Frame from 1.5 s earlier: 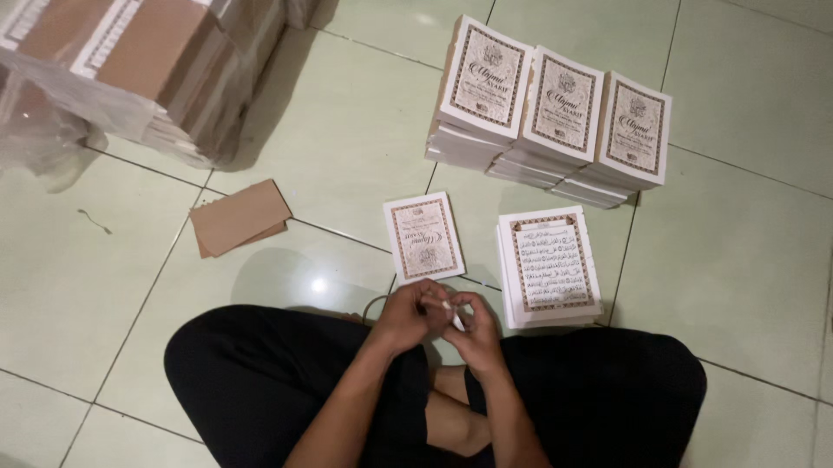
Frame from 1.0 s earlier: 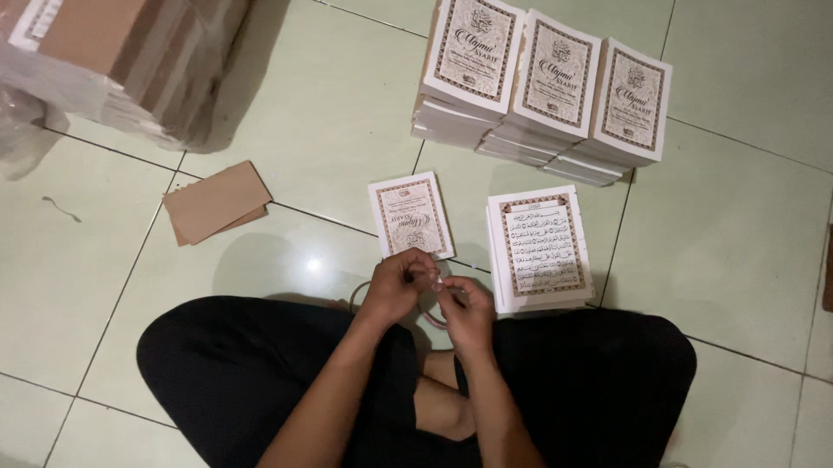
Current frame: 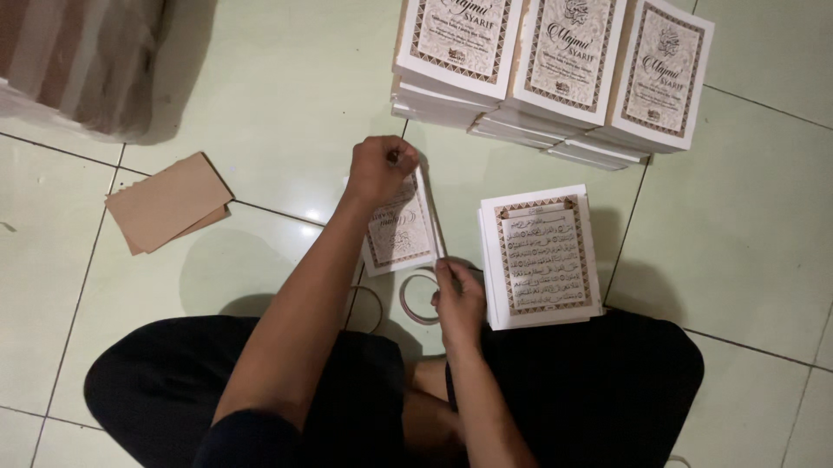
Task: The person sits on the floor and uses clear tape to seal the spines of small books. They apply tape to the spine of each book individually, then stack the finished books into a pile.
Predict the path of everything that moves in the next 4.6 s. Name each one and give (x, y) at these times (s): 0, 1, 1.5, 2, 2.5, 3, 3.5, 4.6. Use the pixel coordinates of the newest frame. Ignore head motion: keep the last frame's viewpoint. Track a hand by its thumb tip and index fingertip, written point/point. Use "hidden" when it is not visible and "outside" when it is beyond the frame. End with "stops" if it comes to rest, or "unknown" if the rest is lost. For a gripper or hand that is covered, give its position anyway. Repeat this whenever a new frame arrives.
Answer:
small white book with ornate border: (397, 221) (397, 221) (397, 221) (397, 221) (397, 221) (397, 221) (397, 221) (391, 237)
left hand: (415, 167)/(419, 165) (415, 175)/(418, 167) (418, 174)/(422, 169) (418, 172)/(423, 168) (419, 173)/(423, 170) (416, 172)/(423, 170) (423, 170)/(425, 168) (419, 281)/(367, 243)
right hand: (442, 271)/(439, 270) (441, 276)/(441, 280) (444, 274)/(442, 279) (446, 275)/(445, 278) (446, 275)/(445, 277) (446, 272)/(448, 277) (447, 272)/(444, 278) (426, 288)/(447, 277)

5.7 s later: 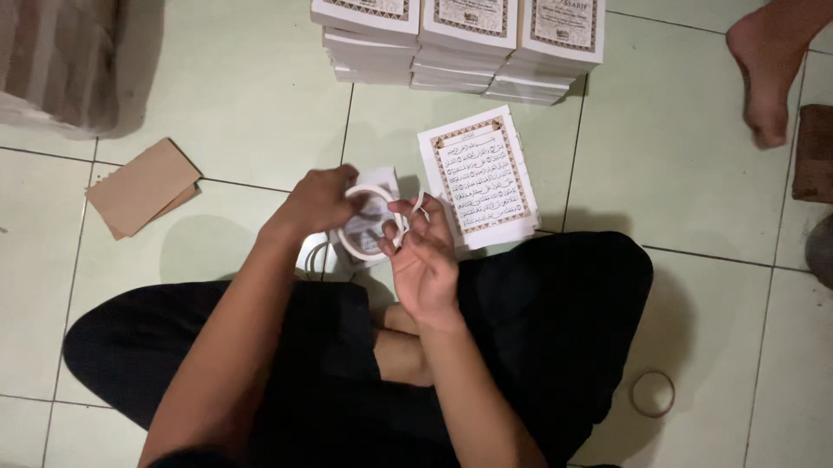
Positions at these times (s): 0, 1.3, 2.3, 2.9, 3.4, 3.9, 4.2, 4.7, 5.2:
white tape roll: (368, 222) (399, 289) (400, 281) (395, 271) (402, 264) (406, 263) (378, 263) (360, 219) (361, 212)
small white book with ornate border: (370, 214) (368, 204) (368, 208) (360, 205) (360, 205) (367, 208) (354, 201) (341, 200) (341, 200)
empty cardboard tape ring: (327, 263) (325, 260) (274, 264) stops
left hand: (367, 206)/(358, 187) (317, 248)/(325, 236) (343, 268)/(337, 207) (385, 254)/(388, 246) (382, 234)/(387, 234) (389, 181)/(381, 150) (364, 184)/(346, 150) (352, 164)/(351, 150) (352, 167)/(355, 150)
right hand: (410, 241)/(419, 206) (418, 275)/(414, 260) (415, 259)/(412, 259) (388, 254)/(385, 251) (396, 249)/(400, 243) (399, 246)/(397, 247) (387, 244)/(384, 245) (363, 180)/(362, 182) (366, 173)/(366, 176)

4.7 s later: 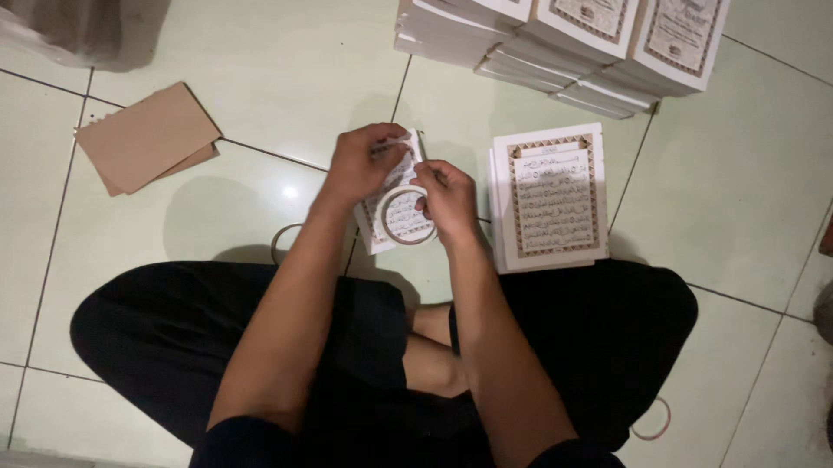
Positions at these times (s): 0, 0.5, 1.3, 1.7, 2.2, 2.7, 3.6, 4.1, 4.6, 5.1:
white tape roll: (409, 216) (406, 205) (404, 201) (403, 200) (421, 244) (425, 271) (427, 270) (428, 273) (434, 273) (428, 278)
small white book with ornate border: (392, 192) (387, 190) (385, 189) (385, 188) (389, 192) (394, 194) (396, 195) (398, 196) (397, 198) (408, 202)
left hand: (410, 154)/(411, 137) (405, 154)/(412, 136) (403, 154)/(420, 138) (399, 155)/(419, 140) (398, 160)/(418, 143) (398, 155)/(425, 135) (441, 197)/(421, 137) (448, 242)/(420, 141) (444, 244)/(419, 141) (431, 168)/(407, 152)
right hand: (420, 174)/(416, 174) (420, 164)/(417, 166) (417, 161)/(414, 165) (415, 161)/(413, 166) (441, 212)/(438, 217) (447, 236)/(441, 246) (447, 235)/(441, 245) (449, 244)/(445, 241) (447, 245)/(449, 244) (443, 251)/(439, 252)

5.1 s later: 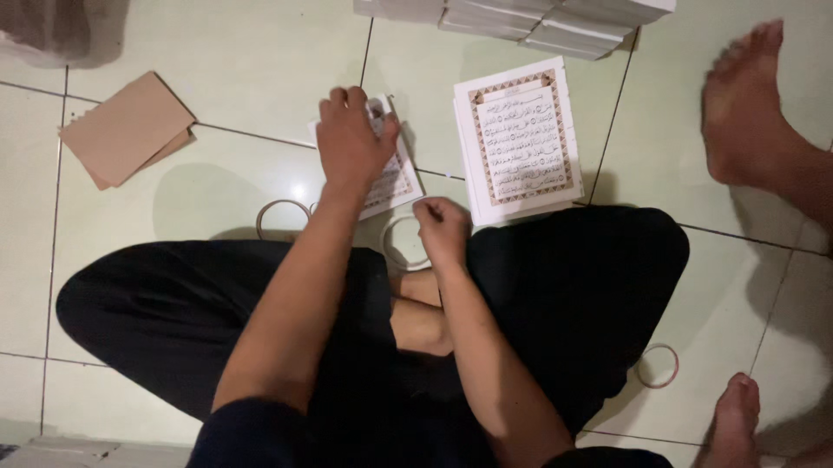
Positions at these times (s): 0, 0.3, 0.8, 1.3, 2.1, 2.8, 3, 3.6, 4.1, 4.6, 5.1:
white tape roll: (407, 242) (405, 248) (401, 251) (398, 253) (402, 250) (415, 247) (458, 261) (553, 271) (588, 254) (575, 238) (559, 238)
small white book with ornate border: (368, 160) (367, 161) (362, 162) (332, 174) (353, 112) stops
left hand: (392, 126)/(366, 112) (415, 148)/(376, 105) (405, 153)/(378, 102) (377, 151)/(360, 102) (308, 115)/(265, 43) (480, 148)/(445, 114) (469, 246)/(482, 241) (559, 245)/(564, 246) (592, 159)/(595, 172) (567, 61)/(570, 73) (560, 61)/(569, 69)
right hand: (420, 213)/(417, 214) (407, 218)/(409, 213) (406, 218)/(400, 219) (402, 223)/(399, 225) (405, 223)/(401, 223) (397, 240)/(397, 228) (455, 265)/(453, 243) (537, 266)/(540, 237) (587, 246)/(589, 230) (595, 220)/(587, 217) (584, 217)/(581, 217)

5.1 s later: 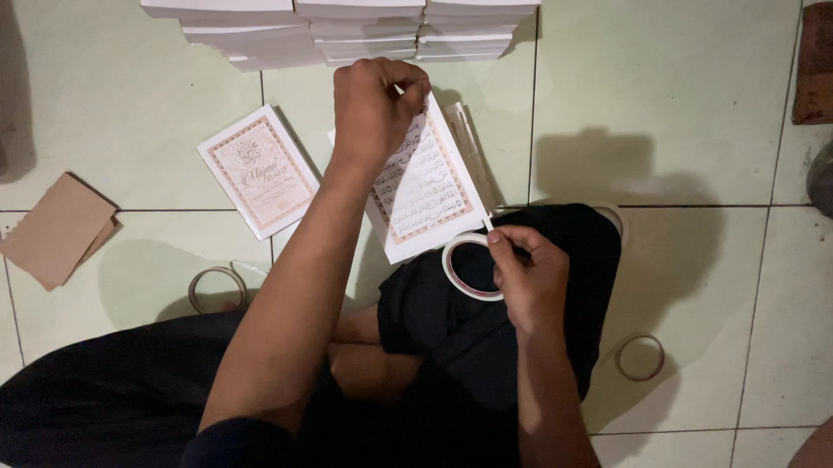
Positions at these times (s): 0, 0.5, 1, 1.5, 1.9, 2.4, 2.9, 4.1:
white tape roll: (475, 266) (472, 267) (472, 265) (470, 265) (468, 265) (469, 265) (471, 263) (498, 253)
left hand: (421, 93)/(432, 98) (420, 93)/(429, 100) (424, 93)/(428, 95) (423, 92)/(429, 91) (419, 91)/(425, 99) (476, 192)/(460, 136) (484, 222)/(460, 155) (471, 263)/(467, 172)
right hand: (495, 240)/(494, 239) (491, 240)/(490, 241) (494, 238)/(490, 242) (493, 235)/(488, 240) (486, 223)/(486, 241) (488, 224)/(489, 229) (491, 228)/(494, 218) (528, 225)/(530, 230)

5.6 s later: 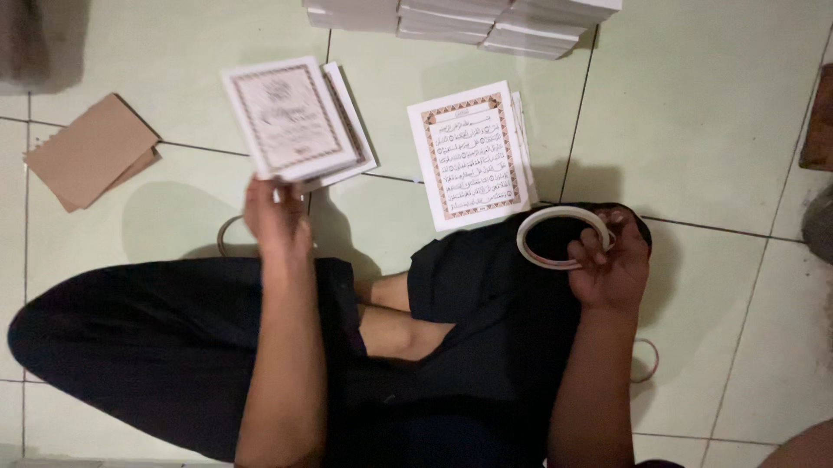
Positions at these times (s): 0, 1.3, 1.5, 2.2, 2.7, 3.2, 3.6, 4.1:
white tape roll: (562, 238) (533, 283) (535, 287) (536, 272) (528, 254) (514, 250) (505, 249) (502, 248)
left hand: (279, 177)/(268, 172) (530, 280)/(538, 249) (533, 294)/(547, 252) (535, 184)/(550, 181) (520, 90)/(525, 89) (511, 92)/(516, 82) (507, 88)/(509, 79) (504, 89)/(510, 84)
right hand: (632, 234)/(620, 229) (514, 285)/(523, 260) (508, 305)/(545, 258) (554, 257)/(548, 248) (548, 234)/(540, 235) (540, 225)/(531, 229) (531, 222)/(526, 225) (530, 220)/(524, 223)

